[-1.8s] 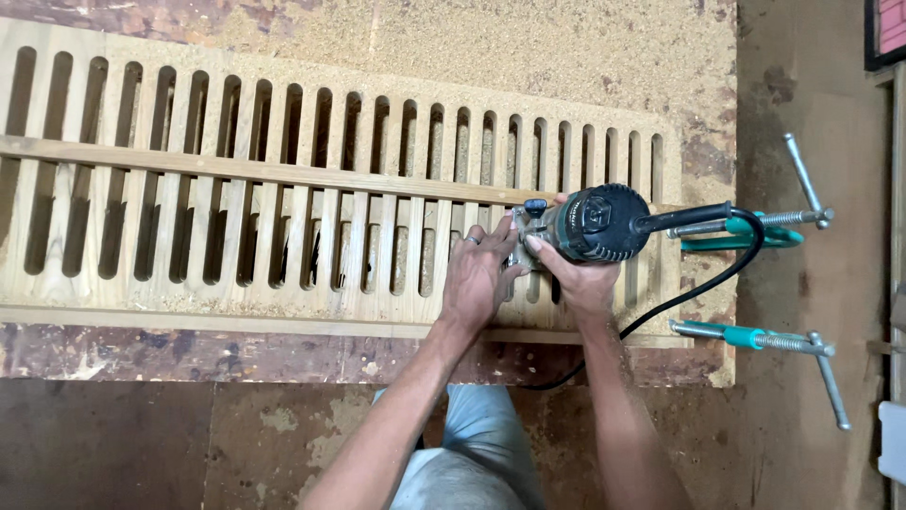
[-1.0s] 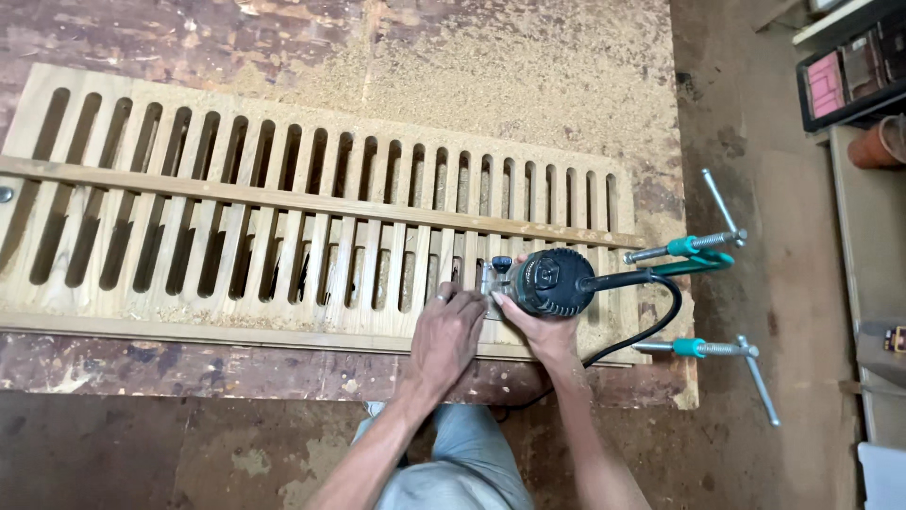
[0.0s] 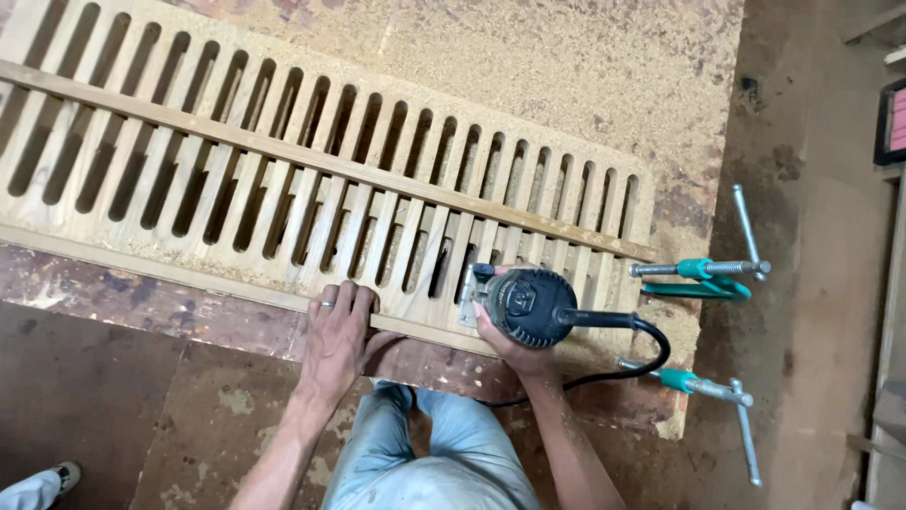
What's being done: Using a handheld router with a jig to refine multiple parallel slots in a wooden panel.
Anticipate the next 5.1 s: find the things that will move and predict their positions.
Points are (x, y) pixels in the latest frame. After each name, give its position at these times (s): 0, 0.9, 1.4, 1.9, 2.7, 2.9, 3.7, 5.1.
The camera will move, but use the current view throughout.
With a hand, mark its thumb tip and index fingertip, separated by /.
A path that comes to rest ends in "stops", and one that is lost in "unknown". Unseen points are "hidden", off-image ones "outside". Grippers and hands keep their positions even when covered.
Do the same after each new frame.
black and teal corded trim router: (522, 305) (515, 305) (529, 237) (533, 233) (526, 263) (532, 247) (533, 209) (553, 218)
left hand: (396, 338)/(371, 313) (398, 333)/(376, 306) (394, 336)/(401, 298) (454, 307)/(457, 265) (471, 306)/(475, 242) (475, 304)/(478, 235) (477, 289)/(469, 248) (505, 303)/(488, 276)
right hand: (468, 307)/(489, 283) (469, 297)/(497, 270) (479, 243)/(506, 214) (482, 243)/(509, 222) (479, 268)/(505, 246) (486, 250)/(527, 228) (492, 223)/(542, 198) (521, 228)/(541, 215)

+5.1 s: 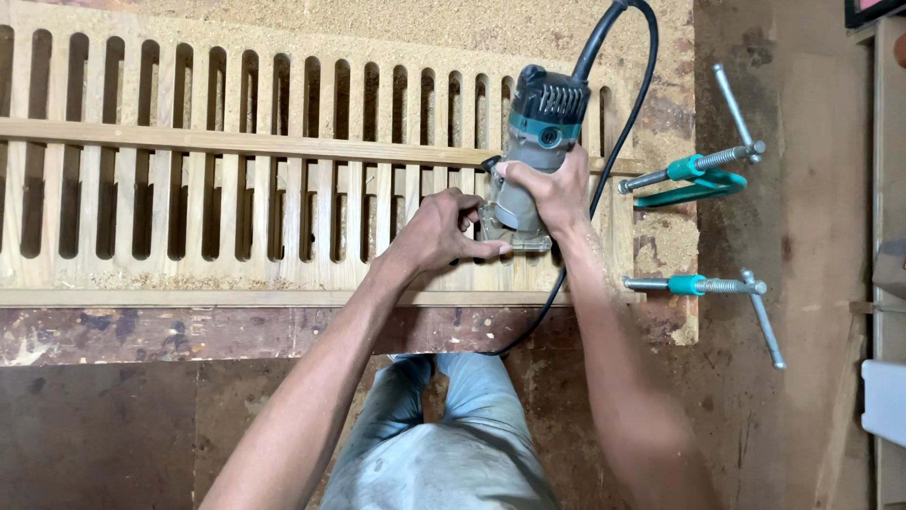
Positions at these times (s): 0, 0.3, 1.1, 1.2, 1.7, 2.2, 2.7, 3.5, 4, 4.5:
black and teal corded trim router: (535, 153) (549, 181) (552, 229) (554, 226) (552, 203) (548, 182) (552, 180) (551, 203) (550, 231) (552, 259)
left hand: (503, 254)/(480, 230) (504, 276)/(484, 214) (493, 275)/(485, 205) (493, 274)/(487, 208) (496, 253)/(485, 199) (498, 236)/(487, 187) (504, 238)/(495, 191) (542, 318)/(535, 296) (413, 312)/(396, 290) (399, 305)/(397, 285)
right hand: (504, 171)/(522, 152) (506, 205)/(539, 175) (495, 236)/(515, 213) (497, 236)/(516, 210) (492, 212)/(515, 187) (485, 196)/(515, 163) (500, 187)/(537, 153) (502, 209)/(521, 189) (500, 239)/(513, 223) (501, 261)/(519, 245)

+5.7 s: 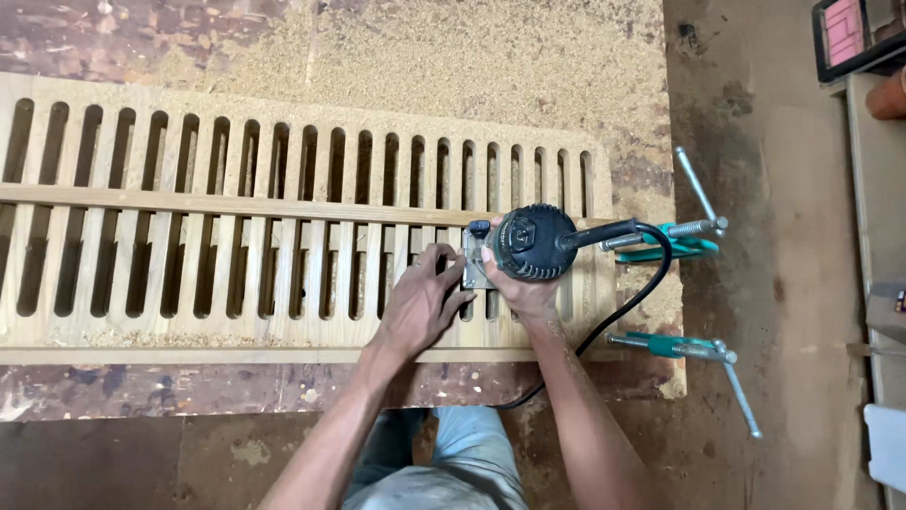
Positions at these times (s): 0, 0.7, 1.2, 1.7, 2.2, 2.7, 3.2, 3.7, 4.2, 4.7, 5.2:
black and teal corded trim router: (524, 245) (527, 314) (530, 257) (526, 225) (518, 212) (538, 221) (558, 277) (563, 296) (557, 287) (564, 255) (555, 247)
left hand: (472, 295)/(466, 265) (466, 350)/(468, 297) (478, 340)/(470, 276) (484, 320)/(469, 287) (493, 309)/(473, 303) (509, 322)/(487, 295) (507, 347)/(494, 285) (502, 353)/(494, 288) (503, 331)/(492, 269) (503, 307)/(493, 249) (503, 300)/(497, 250)
right hand: (483, 239)/(492, 237) (487, 315)/(497, 303) (480, 260)/(518, 239) (488, 227)/(517, 224) (488, 208)/(501, 204) (504, 213)/(524, 211) (507, 281)/(533, 269) (517, 295)/(537, 278) (514, 282)/(532, 271) (512, 255)/(535, 237) (513, 253)/(530, 236)

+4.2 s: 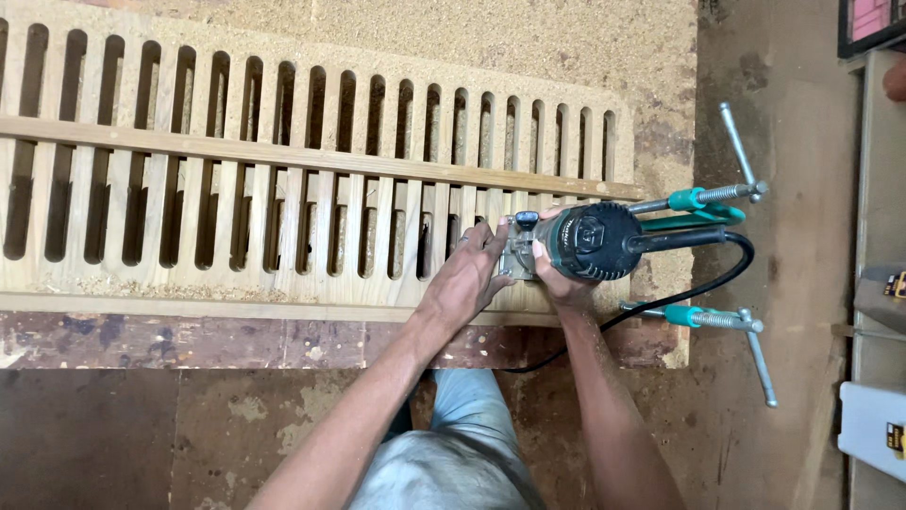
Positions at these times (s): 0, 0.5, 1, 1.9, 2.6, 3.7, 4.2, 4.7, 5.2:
black and teal corded trim router: (575, 242) (584, 210) (574, 202) (580, 256) (581, 281) (581, 212) (561, 250) (561, 270) (563, 204)
left hand: (516, 286)/(507, 222) (516, 261)/(509, 201) (515, 255)/(511, 204) (543, 325)/(513, 248) (492, 307)/(503, 260) (516, 258)/(516, 212) (510, 281)/(506, 253) (500, 297)/(500, 279) (505, 264)/(499, 220)
right hand: (531, 235)/(551, 223) (529, 207)/(555, 189) (531, 206)/(550, 187) (534, 258)/(549, 237) (531, 278)/(558, 253) (505, 217)/(518, 200) (516, 262)/(527, 235) (515, 281)/(533, 254) (512, 219)/(532, 191)

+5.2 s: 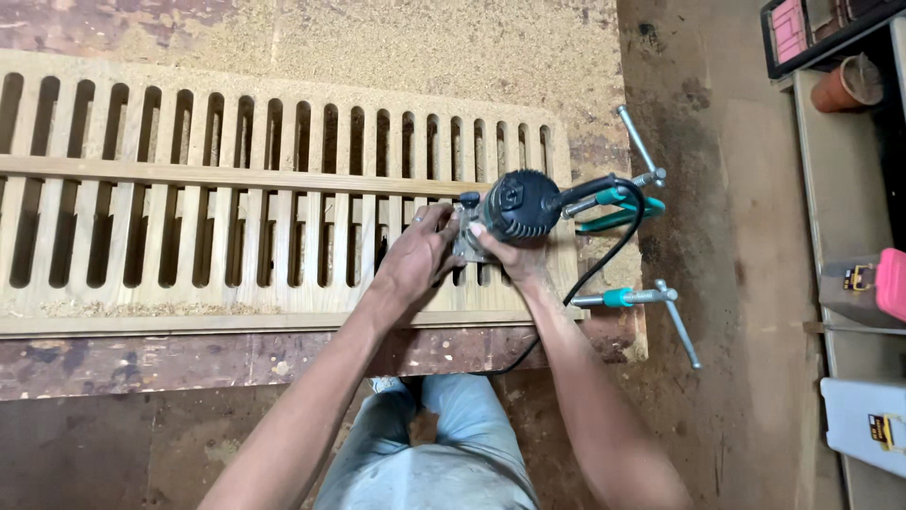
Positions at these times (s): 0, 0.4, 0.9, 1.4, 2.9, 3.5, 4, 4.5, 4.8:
black and teal corded trim router: (511, 211) (515, 200) (519, 250) (514, 189) (530, 185) (551, 228) (547, 228) (542, 223) (541, 214)
left hand: (463, 270)/(455, 230) (472, 259)/(464, 222) (473, 302)/(466, 265) (463, 282)/(450, 251) (502, 278)/(474, 267) (501, 290)/(489, 249) (497, 279)/(487, 237) (493, 272)/(485, 228) (492, 262)/(485, 223)
right hand: (468, 228)/(484, 202) (471, 218)/(497, 186) (480, 257)/(489, 242) (466, 194)/(516, 179) (499, 187)/(525, 180) (502, 230)/(536, 205) (498, 222)/(526, 205) (502, 190)/(517, 192) (499, 201)/(508, 203)

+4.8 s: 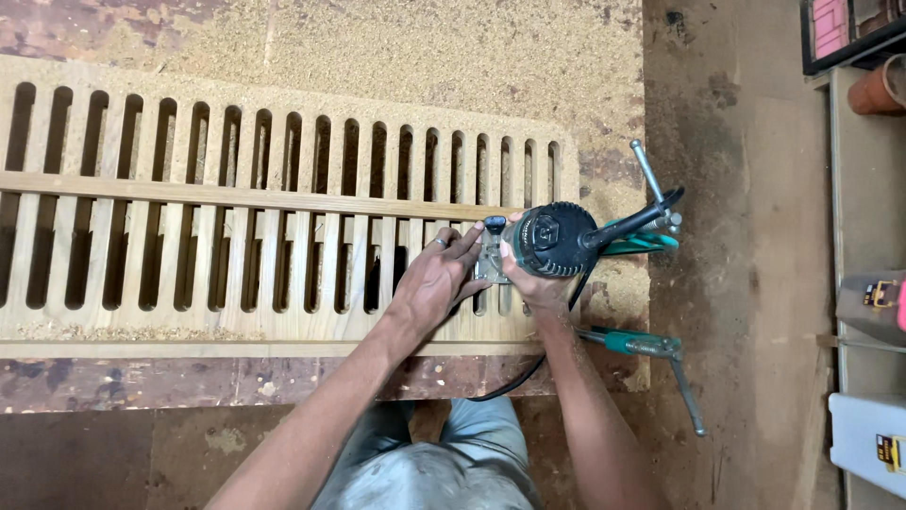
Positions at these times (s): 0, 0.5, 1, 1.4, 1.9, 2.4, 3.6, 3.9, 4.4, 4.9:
black and teal corded trim router: (542, 242) (551, 243) (545, 272) (547, 282) (551, 295) (554, 288) (548, 245) (548, 236) (542, 264) (549, 290)
left hand: (489, 288)/(483, 245) (494, 288)/(487, 251) (494, 309)/(484, 273) (491, 307)/(484, 283) (487, 316)/(484, 294) (675, 230)/(637, 158) (631, 119)/(663, 114) (622, 124)/(649, 112) (648, 164)/(606, 150) (495, 369)/(493, 271)
right hand: (497, 227)/(507, 231) (505, 245)/(520, 233) (505, 273)/(517, 260) (504, 285)/(517, 270) (498, 287)/(519, 278) (497, 283)/(513, 269) (561, 228)/(547, 202) (495, 242)/(550, 202) (508, 254)/(532, 247) (509, 273)/(519, 276)

